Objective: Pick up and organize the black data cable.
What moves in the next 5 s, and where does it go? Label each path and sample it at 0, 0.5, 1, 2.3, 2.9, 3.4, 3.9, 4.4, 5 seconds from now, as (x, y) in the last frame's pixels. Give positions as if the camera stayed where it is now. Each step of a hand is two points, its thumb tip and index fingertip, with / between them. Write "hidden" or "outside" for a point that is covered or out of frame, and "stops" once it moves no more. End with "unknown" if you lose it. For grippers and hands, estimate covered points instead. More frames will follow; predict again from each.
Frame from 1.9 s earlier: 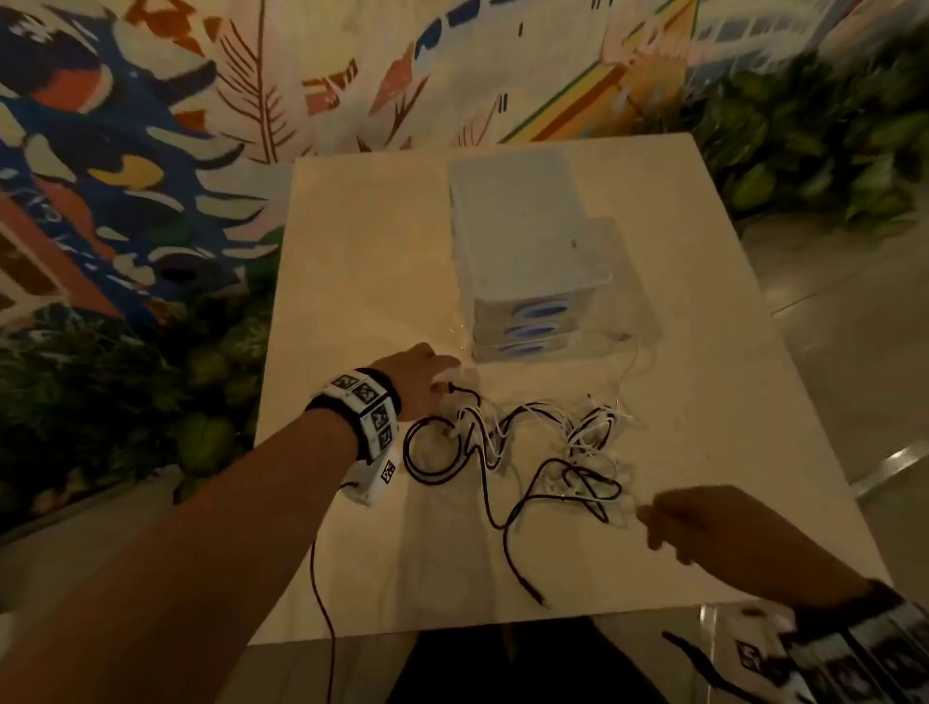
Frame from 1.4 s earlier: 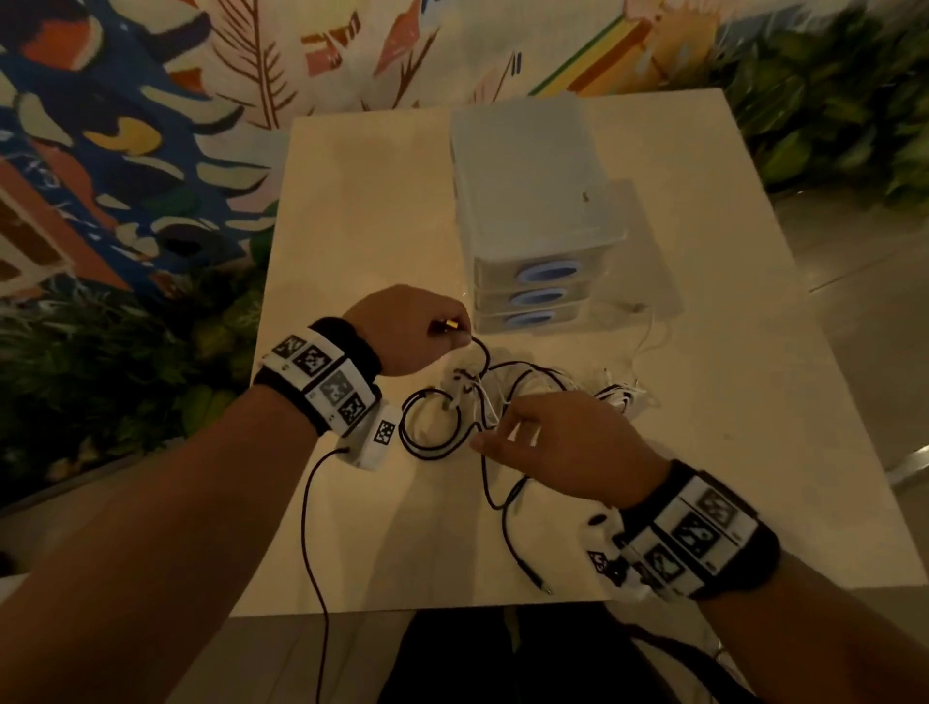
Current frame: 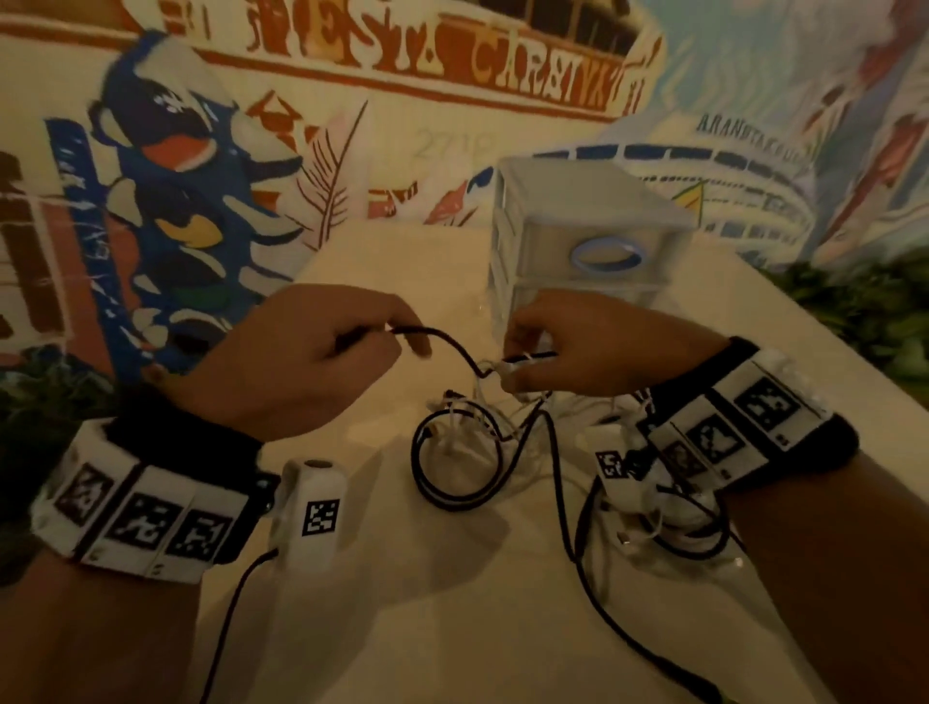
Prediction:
black data cable: (457, 348) (503, 352) (499, 367) (524, 281) (554, 297) (551, 276) (557, 338) (606, 301) (636, 226)
tangle of white cables: (530, 406) (564, 385) (570, 397) (603, 434) (603, 434) (601, 412) (609, 422) (628, 445) (628, 445)
left hand: (400, 329)/(434, 343) (456, 401)/(426, 421) (436, 358)/(434, 375) (457, 312)/(459, 304) (381, 281)/(412, 242) (406, 340)/(423, 352) (532, 323)/(525, 261) (553, 365)/(547, 375) (509, 300)/(505, 318)
right hand: (494, 382)/(508, 362) (513, 346)/(546, 336) (514, 323)/(546, 328) (574, 237)/(549, 243) (619, 377)/(621, 366) (617, 293)/(594, 312) (587, 289)/(584, 324) (644, 245)/(624, 285) (624, 253)/(613, 296)

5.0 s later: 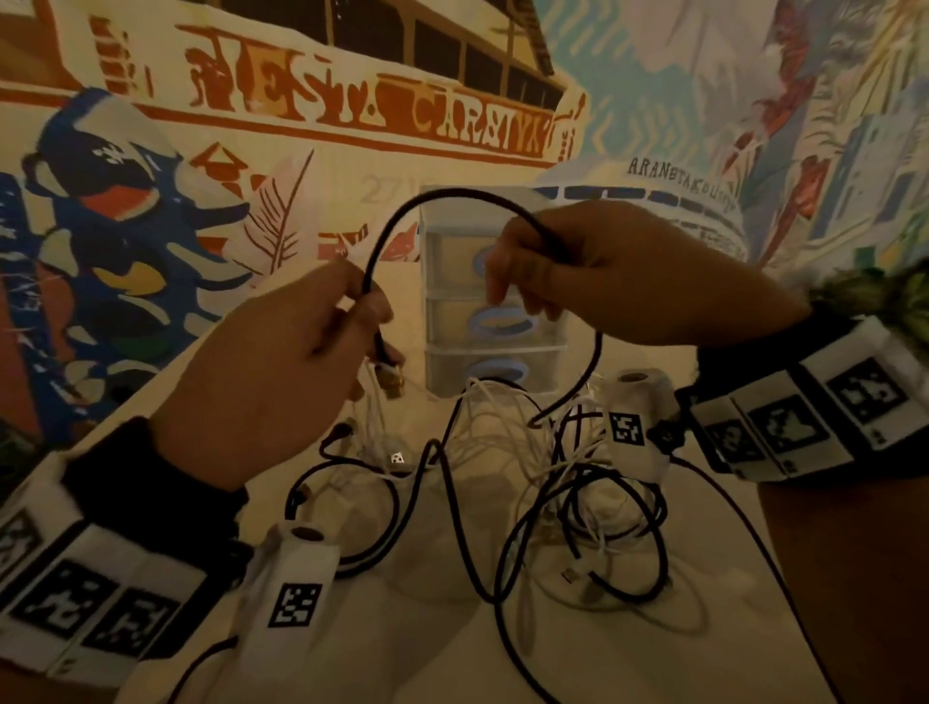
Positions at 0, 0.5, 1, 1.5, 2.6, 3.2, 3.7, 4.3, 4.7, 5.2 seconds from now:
black data cable: (464, 193) (472, 136) (450, 115) (465, 154) (519, 399) (503, 277) (515, 261) (501, 252) (452, 275) (496, 308)
tangle of white cables: (515, 435) (515, 435) (515, 435) (515, 435) (574, 452) (574, 408) (590, 391) (544, 390) (546, 457) (546, 457)
left hand: (385, 294)/(390, 316) (383, 265)/(393, 280) (392, 293)/(408, 289) (449, 345)/(446, 347) (477, 446)/(512, 450) (455, 444)/(470, 410) (488, 489)/(513, 350) (463, 290)/(462, 327) (465, 304)/(464, 322) (459, 354)/(476, 379)
right hand: (496, 242)/(496, 289) (535, 287)/(545, 312) (484, 284)/(484, 286) (469, 333)/(456, 330) (544, 397)/(557, 404) (552, 263)/(601, 307) (557, 253)/(539, 287) (540, 243)/(517, 262) (478, 261)/(448, 274) (546, 270)/(531, 288)

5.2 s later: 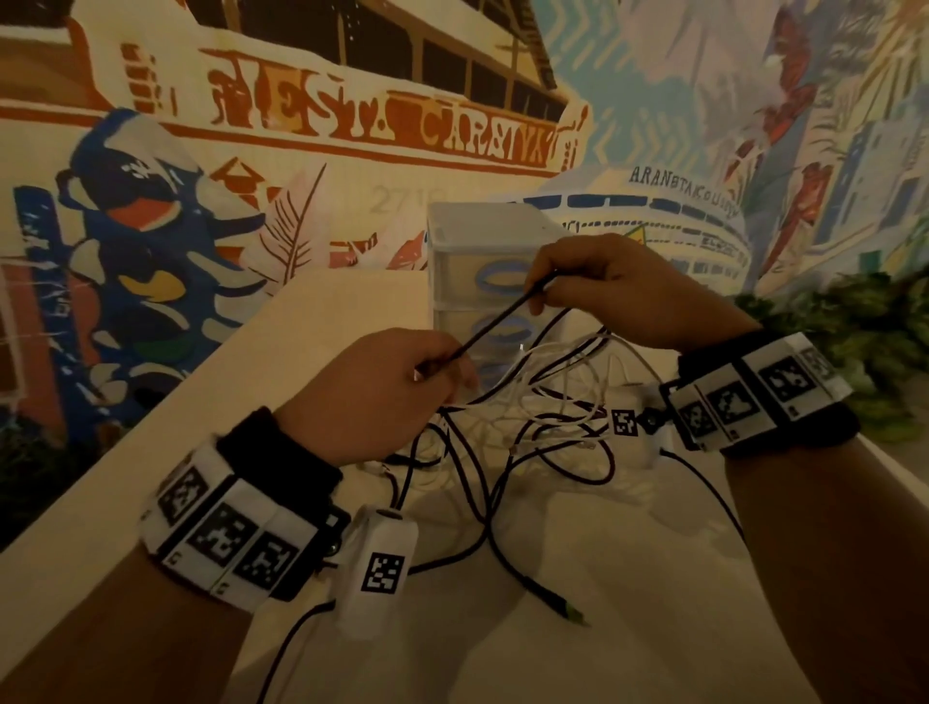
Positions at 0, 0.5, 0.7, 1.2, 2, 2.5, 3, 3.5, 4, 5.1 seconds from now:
black data cable: (496, 321) (469, 313) (503, 284) (460, 353) (481, 282) (510, 305) (472, 318) (535, 334) (513, 354) (528, 240)
left hand: (464, 361)/(479, 383) (474, 365)/(461, 387) (484, 376)/(464, 399) (471, 364)/(453, 376) (475, 379)/(452, 404) (480, 378)/(460, 397) (471, 376)/(452, 391) (476, 387)/(484, 390) (494, 382)/(492, 361) (409, 271)/(421, 290)
right hand: (541, 287)/(528, 303) (499, 259)/(495, 274) (565, 191)/(556, 212) (467, 340)/(458, 336) (530, 272)/(509, 239) (557, 242)/(567, 283) (475, 292)/(509, 323) (553, 255)/(566, 291) (534, 322)/(534, 321) (627, 275)/(630, 302)

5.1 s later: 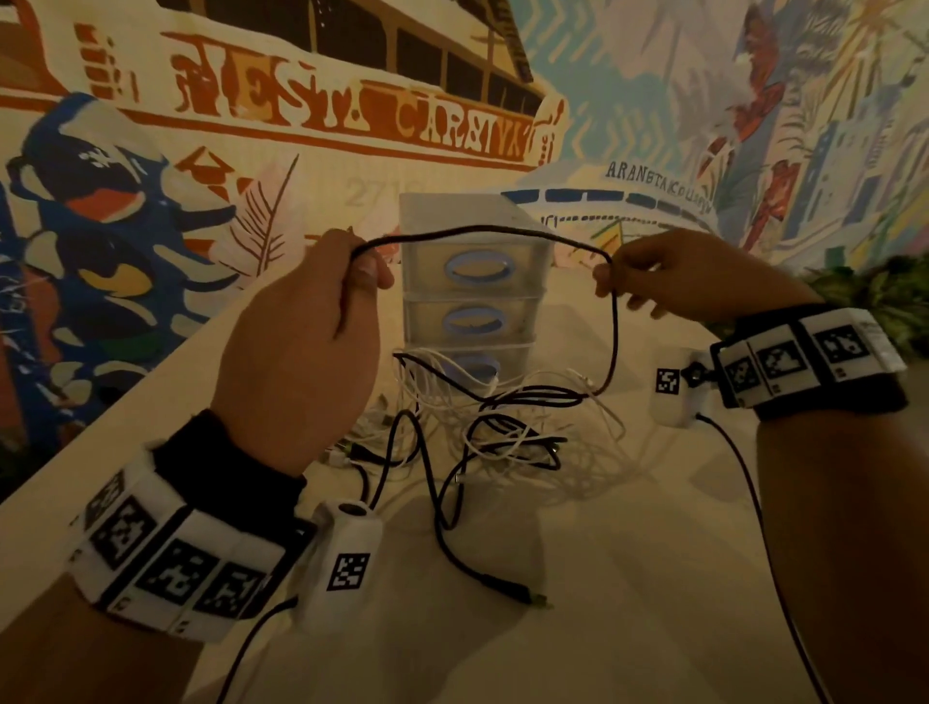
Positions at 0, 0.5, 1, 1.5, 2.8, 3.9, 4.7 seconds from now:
black data cable: (493, 228) (518, 126) (496, 230) (506, 226) (468, 321) (472, 269) (464, 260)
tangle of white cables: (493, 414) (500, 423) (536, 462) (519, 454) (477, 426) stops
left hand: (368, 257)/(382, 278) (475, 364)/(457, 375) (535, 425)/(521, 429) (521, 387)/(465, 413) (469, 348)/(430, 309) (417, 261)/(431, 253) (413, 305)/(391, 205)
right hand: (594, 264)/(599, 292) (563, 200)/(560, 237) (520, 218)/(522, 261) (538, 310)/(579, 350) (513, 331)/(503, 330) (489, 308)/(495, 340) (530, 253)/(521, 282)

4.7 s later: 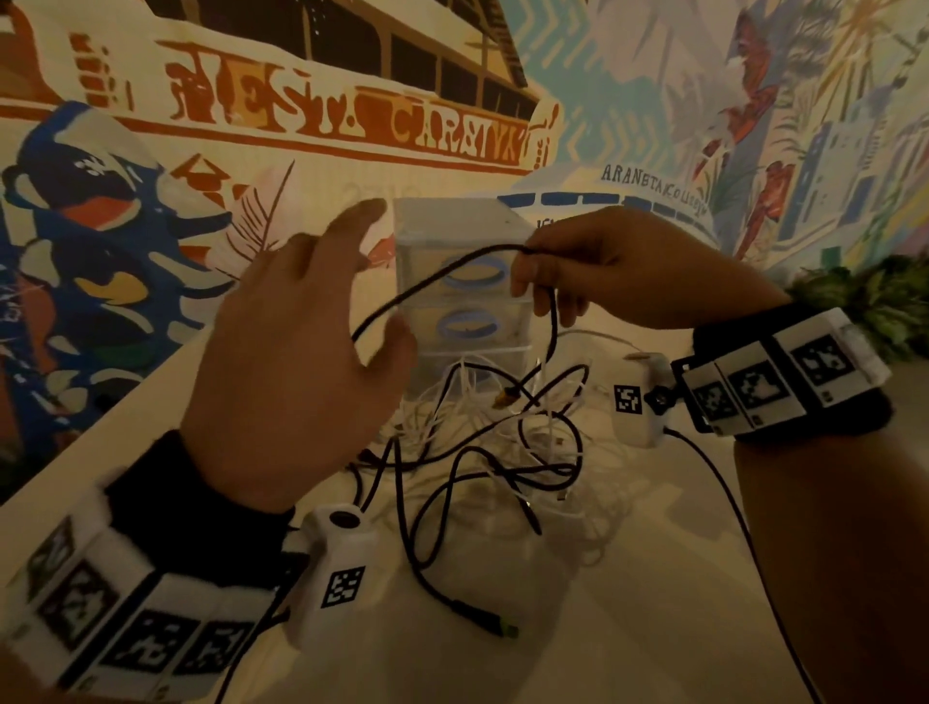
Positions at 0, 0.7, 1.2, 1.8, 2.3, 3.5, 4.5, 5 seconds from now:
black data cable: (457, 264) (449, 286) (449, 220) (405, 105) (415, 153) (488, 383) (499, 294) (486, 294)
tangle of white cables: (486, 428) (486, 428) (486, 428) (486, 428) (486, 428) (472, 382) (495, 382) (470, 391)
left hand: (406, 310)/(382, 210) (384, 270)/(401, 291) (414, 295)/(389, 322) (332, 211)/(379, 277) (330, 214)/(368, 292) (406, 413)/(449, 382) (480, 330)/(487, 309) (463, 367)/(432, 372)
right hand: (523, 257)/(514, 286) (500, 322)/(506, 351) (555, 212)/(546, 248) (468, 295)/(480, 336) (437, 396)/(412, 389) (518, 309)/(530, 346) (520, 276)/(510, 289) (549, 239)/(532, 257)

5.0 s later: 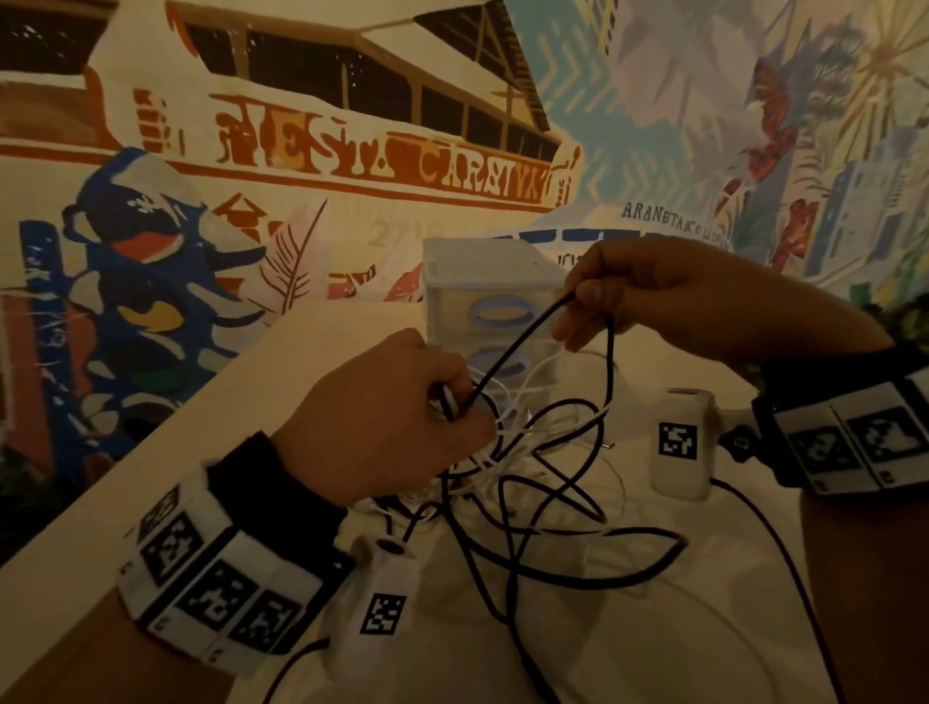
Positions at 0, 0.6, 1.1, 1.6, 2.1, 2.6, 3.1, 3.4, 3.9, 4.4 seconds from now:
black data cable: (520, 340) (508, 347) (489, 321) (512, 354) (492, 341) (468, 378) (506, 312) (486, 321) (477, 330) (479, 335)
tangle of white cables: (508, 443) (504, 463) (515, 466) (515, 476) (510, 477) (515, 484) stops
left hand: (496, 413)/(464, 416) (478, 387)/(451, 404) (480, 414)/(440, 432) (484, 405)/(461, 421) (474, 401)/(446, 426) (482, 405)/(453, 423) (490, 421)/(435, 436) (492, 418)/(437, 435) (488, 386)/(456, 399) (493, 427)/(468, 435)
right hand: (582, 286)/(565, 304) (561, 335)/(531, 305) (555, 256)/(539, 288) (495, 366)/(479, 311) (548, 286)/(544, 311) (483, 350)/(487, 371) (573, 237)/(563, 275) (544, 257)/(535, 300) (519, 297)/(496, 301) (513, 257)/(501, 290)

